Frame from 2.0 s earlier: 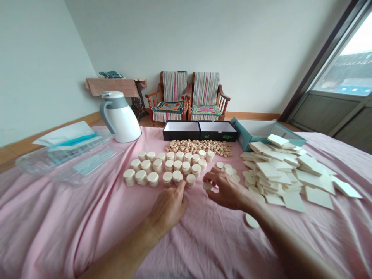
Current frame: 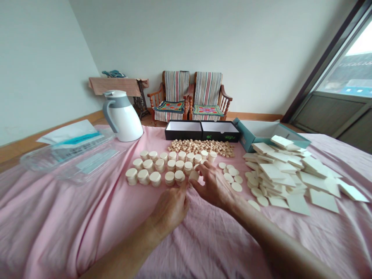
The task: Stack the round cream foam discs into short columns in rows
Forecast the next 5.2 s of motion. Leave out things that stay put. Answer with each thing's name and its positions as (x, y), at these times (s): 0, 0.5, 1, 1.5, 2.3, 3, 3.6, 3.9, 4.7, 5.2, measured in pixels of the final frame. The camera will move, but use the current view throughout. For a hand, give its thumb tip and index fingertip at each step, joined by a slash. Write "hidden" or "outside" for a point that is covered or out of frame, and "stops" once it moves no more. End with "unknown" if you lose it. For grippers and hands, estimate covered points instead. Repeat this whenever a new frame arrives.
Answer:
round cream foam disc: (222, 165) (222, 165) (225, 168) (222, 174) (216, 170) (211, 167) (212, 165) (212, 166) (212, 167) (210, 180)
left hand: (185, 196)/(191, 181) (188, 199)/(191, 201) (195, 202)/(196, 202) (211, 201)/(212, 205) (209, 206)/(212, 207) (208, 206)/(211, 208) (207, 206)/(211, 207) (207, 206)/(212, 206) (207, 207)/(210, 208) (201, 193)/(200, 199)
right hand: (194, 178)/(196, 174) (230, 164)/(226, 162) (225, 169)/(224, 167) (231, 178)/(220, 173) (224, 175)/(219, 172) (224, 172)/(220, 169) (217, 169)/(212, 163) (215, 169)/(209, 164) (213, 170)/(208, 162) (212, 183)/(207, 173)

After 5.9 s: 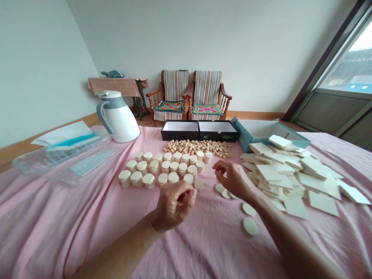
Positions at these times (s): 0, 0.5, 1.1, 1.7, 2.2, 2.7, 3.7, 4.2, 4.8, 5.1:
round cream foam disc: (220, 188) (220, 188) (199, 184) (197, 184) (197, 184) (197, 184) hidden hidden hidden hidden
round cream foam disc: hidden hidden hidden hidden (222, 182) (220, 181) (197, 182) stops
round cream foam disc: hidden hidden hidden hidden hidden hidden hidden (226, 184) (215, 181) (207, 179)
left hand: (193, 193)/(191, 202) (205, 223)/(199, 225) stops
right hand: (218, 175)/(214, 173) (224, 192)/(217, 189) (200, 187)/(200, 182) (211, 182)/(208, 175) (232, 176)/(229, 177) (223, 185)/(216, 182) (203, 181)/(201, 177) (236, 175)/(226, 170) (217, 183)/(216, 178) (211, 183)/(206, 178)

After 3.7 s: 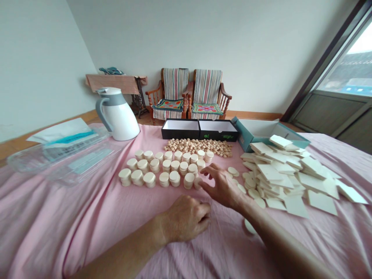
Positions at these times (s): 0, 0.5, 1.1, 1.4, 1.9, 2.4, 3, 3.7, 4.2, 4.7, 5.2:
round cream foam disc: hidden (226, 183) (216, 180) (208, 178) (198, 181) (198, 181) (198, 181) hidden hidden hidden hidden
round cream foam disc: (232, 170) (232, 170) hidden hidden hidden (231, 172) (214, 177) (198, 179) (198, 180) (198, 180) hidden
round cream foam disc: hidden (227, 175) (227, 175) (227, 175) (227, 175) (227, 175) (227, 175) (227, 175) (226, 175) (216, 175) (200, 176)
right hand: (205, 179)/(203, 175) (237, 174)/(227, 169) (218, 182)/(217, 177) (212, 182)/(207, 177) (216, 175)/(211, 169) (237, 175)/(226, 172) (218, 180)/(212, 176) (202, 179)/(199, 176) (228, 176)/(228, 174) (219, 179)/(215, 176) (206, 183)/(199, 173)

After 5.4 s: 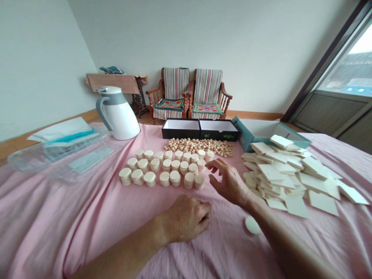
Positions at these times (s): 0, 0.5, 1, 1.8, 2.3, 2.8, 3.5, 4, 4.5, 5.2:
round cream foam disc: (225, 191) (224, 189) (211, 185) (199, 178) stops
round cream foam disc: hidden hidden hidden hidden (236, 182) (229, 179) (209, 176) (204, 176) (204, 176) hidden
round cream foam disc: hidden hidden hidden hidden (227, 182) (227, 182) (227, 182) (227, 182) (226, 181) (207, 172)
right hand: (213, 178)/(206, 171) (228, 194)/(220, 190) (217, 188)/(211, 184) (222, 171)/(213, 165) (249, 188)/(242, 190) (230, 177)/(227, 179) (212, 178)/(208, 174) (227, 179)/(223, 177) (228, 183)/(225, 181) (209, 175)/(207, 172)

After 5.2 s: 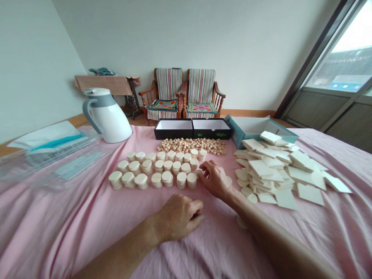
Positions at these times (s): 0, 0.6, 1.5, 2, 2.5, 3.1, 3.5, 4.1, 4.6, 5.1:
round cream foam disc: (227, 190) (227, 190) (227, 190) (227, 190) (210, 183) (197, 172) (197, 172) (197, 172) hidden hidden
round cream foam disc: hidden hidden hidden hidden hidden hidden (229, 189) (212, 181) (198, 170) (197, 171)
right hand: (202, 174)/(200, 171) (211, 173)/(204, 169) (207, 176)/(203, 169) (212, 177)/(206, 173) (215, 188)/(208, 183) (207, 173)/(202, 167) (235, 190)/(227, 185) (217, 183)/(211, 180) (201, 174)/(200, 169) (220, 164)/(217, 163)

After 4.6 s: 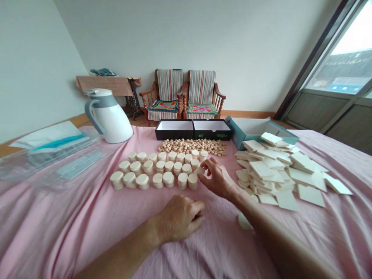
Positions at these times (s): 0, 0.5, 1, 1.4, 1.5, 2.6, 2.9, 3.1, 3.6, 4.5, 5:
round cream foam disc: hidden hidden hidden (227, 180) (226, 179) (226, 184) (224, 184) (215, 183) (214, 183) (193, 178) (193, 178)
round cream foam disc: hidden hidden hidden (221, 175) (215, 174) stops
left hand: (201, 219)/(196, 221) (200, 217)/(198, 221) (243, 231)/(241, 226) (262, 225)/(261, 219) (253, 220)/(251, 214) (199, 208)/(194, 215) (198, 208)/(194, 215) stops
right hand: (202, 174)/(201, 170) (221, 165)/(218, 164) (242, 177)/(237, 178) (233, 174)/(223, 166) (236, 169)/(227, 162) (235, 182)/(229, 179) (229, 187)/(223, 183) (223, 183)/(215, 181) (224, 187)/(214, 186) (212, 165)/(209, 163) (213, 173)/(214, 172)

